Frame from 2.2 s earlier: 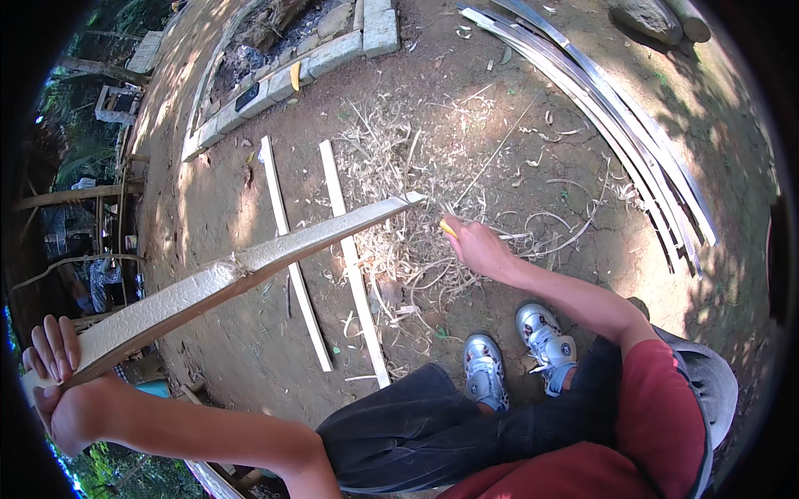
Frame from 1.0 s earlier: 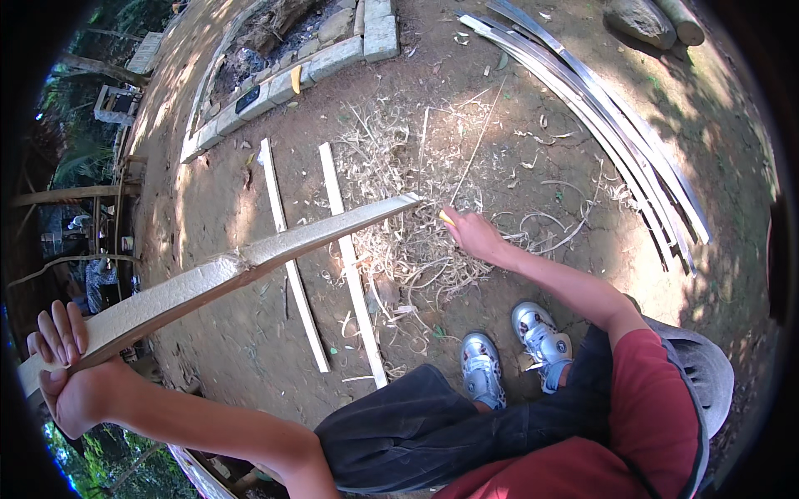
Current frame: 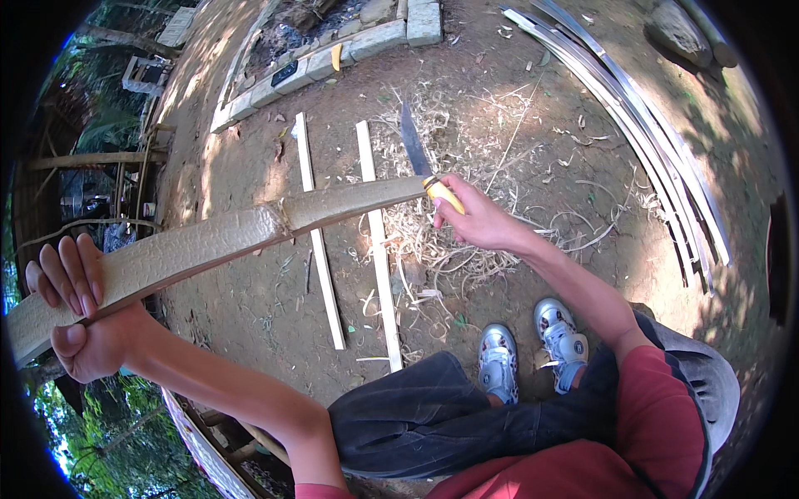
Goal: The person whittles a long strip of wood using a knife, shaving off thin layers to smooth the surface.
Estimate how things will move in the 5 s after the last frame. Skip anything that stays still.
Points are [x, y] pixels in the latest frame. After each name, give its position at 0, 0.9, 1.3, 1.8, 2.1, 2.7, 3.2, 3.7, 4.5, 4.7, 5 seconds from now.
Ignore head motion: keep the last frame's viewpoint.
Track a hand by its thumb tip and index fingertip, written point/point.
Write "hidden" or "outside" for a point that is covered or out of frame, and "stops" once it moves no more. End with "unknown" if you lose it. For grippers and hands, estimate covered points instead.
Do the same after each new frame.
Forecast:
long pale bamboo strip: [260, 226] [255, 215] [277, 219] [245, 246] [236, 239] [244, 239] [244, 246] [264, 235] [280, 223] [274, 236] [266, 258]
knife with yellow handle: [424, 172] [399, 192] [428, 211] [365, 163] [335, 184] [325, 198] [409, 207] [356, 181] [321, 218] [344, 229] [355, 219]
left hand: [77, 333]/[56, 304] [60, 331]/[48, 281] [70, 343]/[46, 300] [87, 347]/[61, 313] [90, 320]/[75, 297] [89, 330]/[70, 301] [82, 338]/[57, 298] [89, 356]/[56, 310] [78, 343]/[55, 240] [78, 353]/[47, 271] [80, 366]/[37, 306]
right hand: [437, 203]/[436, 200] [447, 226]/[434, 196] [473, 241]/[467, 238] [401, 211]/[405, 184] [363, 225]/[369, 197] [364, 241]/[375, 225] [427, 224]/[435, 207] [380, 230]/[393, 213] [363, 269]/[381, 246] [374, 273]/[392, 251] [380, 271]/[397, 243]

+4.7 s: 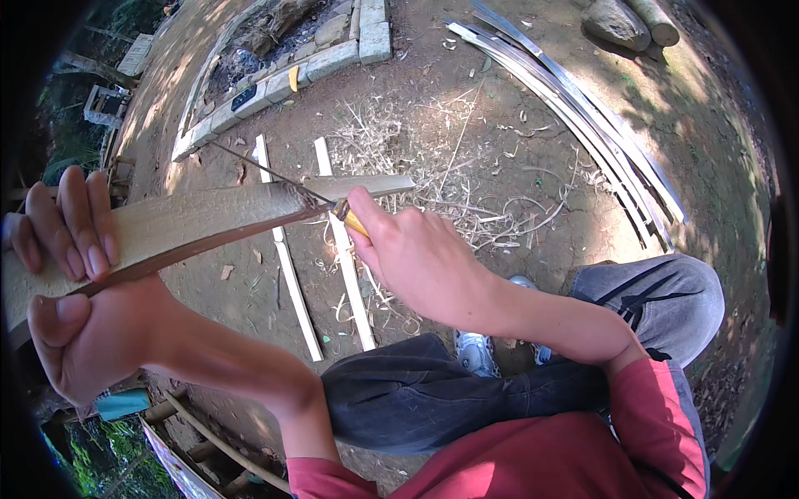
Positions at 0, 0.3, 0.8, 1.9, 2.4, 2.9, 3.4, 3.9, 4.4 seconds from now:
long pale bamboo strip: [268, 203] [273, 201] [252, 211] [273, 204] [264, 205] [237, 162] [269, 89] [280, 84] [272, 110]
knife with yellow handle: [325, 201] [333, 193] [298, 213] [370, 198] [314, 209] [298, 173] [358, 150] [322, 141] [301, 154]
left hand: [71, 314]/[49, 229] [78, 305]/[42, 242] [77, 297]/[44, 246] [74, 292]/[42, 240] [66, 262]/[48, 239] [62, 172]/[57, 165] [84, 130]/[68, 105] [87, 121]/[67, 94] [83, 148]/[63, 121]
right hand: [352, 237]/[366, 217] [357, 236]/[369, 211] [352, 268]/[336, 217] [388, 230]/[376, 201] [353, 260]/[337, 214] [337, 225]/[324, 179] [385, 194]/[365, 160] [362, 198]/[346, 148] [365, 213]/[343, 163]

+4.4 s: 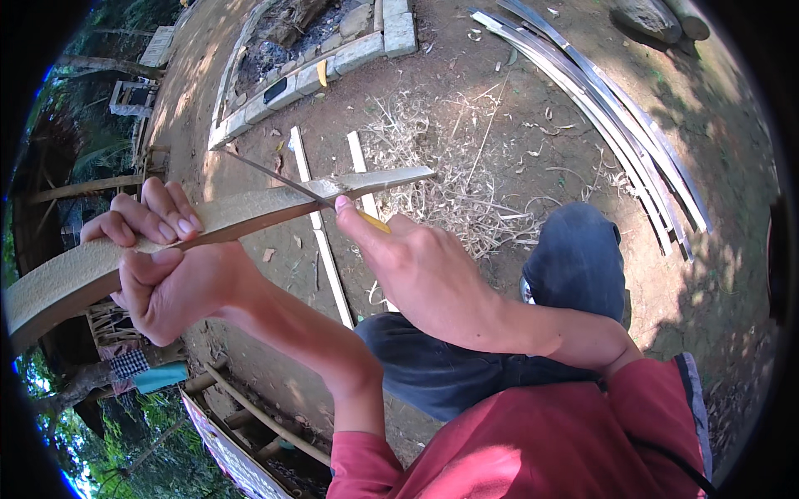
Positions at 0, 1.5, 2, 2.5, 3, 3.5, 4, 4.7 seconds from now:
long pale bamboo strip: [290, 200] [245, 182] [270, 182] [280, 191] [260, 197] [284, 196] [278, 219] [284, 230]
knife with yellow handle: [322, 201] [322, 185] [338, 159] [353, 185] [319, 197] [358, 182] [354, 201] [357, 205]
left hand: [153, 256]/[122, 235] [81, 201]/[86, 190] [76, 219]/[79, 199] [78, 229]/[78, 212] [81, 231]/[82, 211] [84, 237]/[83, 225] [85, 240]/[94, 232] [96, 262]/[95, 253]
right hand: [377, 247]/[357, 207] [371, 231]/[365, 186] [381, 205]/[373, 159] [389, 218]/[375, 180] [368, 246]/[358, 193] [395, 224]/[387, 191] [391, 229]/[384, 195] [382, 231]/[376, 189]

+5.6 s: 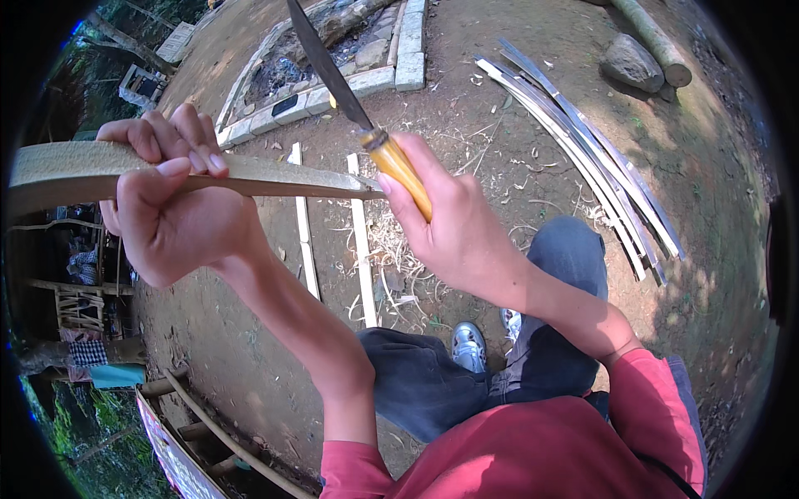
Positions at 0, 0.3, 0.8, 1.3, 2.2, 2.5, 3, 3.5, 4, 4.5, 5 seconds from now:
long pale bamboo strip: [331, 183] [323, 184] [302, 189] [322, 178] [333, 172] [332, 174] [307, 165] [330, 150] [350, 155] [359, 156] [326, 166]
knife with yellow handle: [365, 125] [366, 121] [382, 195] [365, 128] [367, 132] [370, 160] [348, 190] [343, 177] [363, 177] [360, 176] [377, 167]
left hand: [156, 176]/[150, 159] [146, 177]/[139, 165] [139, 195]/[130, 179] [140, 200]/[132, 175] [150, 198]/[141, 166] [146, 207]/[133, 171] [147, 219]/[128, 183] [177, 181]/[162, 149] [172, 188]/[154, 161] [191, 184]/[172, 151] [151, 199]/[139, 185]
right hand: [390, 204]/[389, 174] [388, 200]/[388, 173] [413, 225]/[414, 211] [388, 195]/[384, 145] [391, 200]/[389, 171] [402, 200]/[398, 179] [390, 227]/[379, 185] [376, 217]/[373, 175] [387, 208]/[384, 176] [387, 209]/[383, 182] [398, 200]/[396, 171]

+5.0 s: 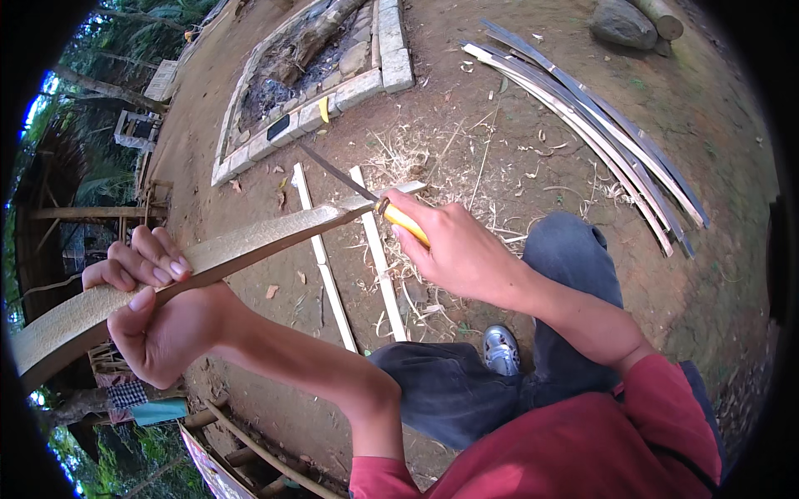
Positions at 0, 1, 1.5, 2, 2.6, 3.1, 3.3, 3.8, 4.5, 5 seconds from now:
long pale bamboo strip: [310, 221] [319, 240] [307, 249] [313, 245] [310, 238] [328, 224] [315, 233] [309, 234] [315, 233] [314, 240]
knife with yellow handle: [373, 198] [335, 266] [341, 248] [382, 232] [345, 248] [373, 232] [338, 258] [345, 241] [329, 260] [348, 231]
left hand: [137, 302]/[125, 286] [151, 365]/[142, 356] [146, 380]/[140, 374] [156, 369]/[150, 362] [162, 370]/[148, 358] [166, 376]/[145, 361] [168, 376]/[149, 362] [173, 361]/[151, 347] [184, 377]/[155, 358] [183, 377]/[155, 360]
right hand: [401, 233]/[395, 198] [387, 287]/[364, 246] [383, 275]/[358, 240] [400, 266]/[385, 233] [384, 275]/[365, 239] [403, 263]/[392, 229] [385, 279]/[368, 240] [381, 271]/[366, 234] [379, 273]/[362, 236] [381, 266]/[371, 231]

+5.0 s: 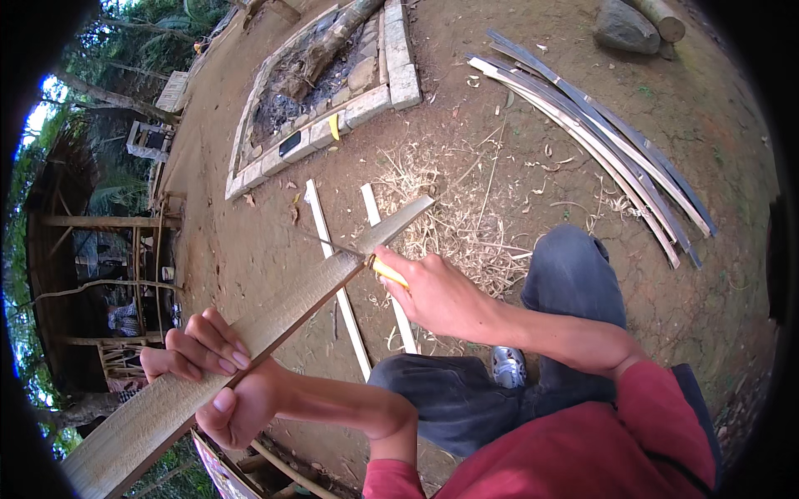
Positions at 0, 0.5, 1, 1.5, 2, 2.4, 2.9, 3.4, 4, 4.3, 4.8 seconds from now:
long pale bamboo strip: [330, 276] [336, 265] [335, 269] [339, 267] [341, 268] [334, 270] [339, 263] [351, 262] [364, 257] [356, 262] [355, 265]
knife with yellow handle: [362, 256] [350, 278] [381, 240] [378, 250] [408, 237] [390, 231] [381, 252] [381, 250] [434, 231] [405, 245] [401, 250]
left hand: [216, 394]/[189, 378] [223, 390]/[191, 372] [212, 378]/[186, 361] [216, 386]/[190, 368] [229, 387]/[198, 367] [226, 396]/[195, 374] [217, 394]/[189, 380] [233, 405]/[197, 385] [250, 413]/[216, 394] [242, 419]/[219, 394] [256, 421]/[235, 413]
right hand: [393, 289]/[384, 256] [385, 307]/[376, 267] [396, 265]/[392, 262] [410, 276]/[402, 248] [423, 264]/[418, 238] [413, 255]/[404, 224] [409, 273]/[401, 241] [407, 272]/[398, 241] [439, 248]/[433, 225] [418, 261]/[413, 235] [420, 269]/[416, 242]

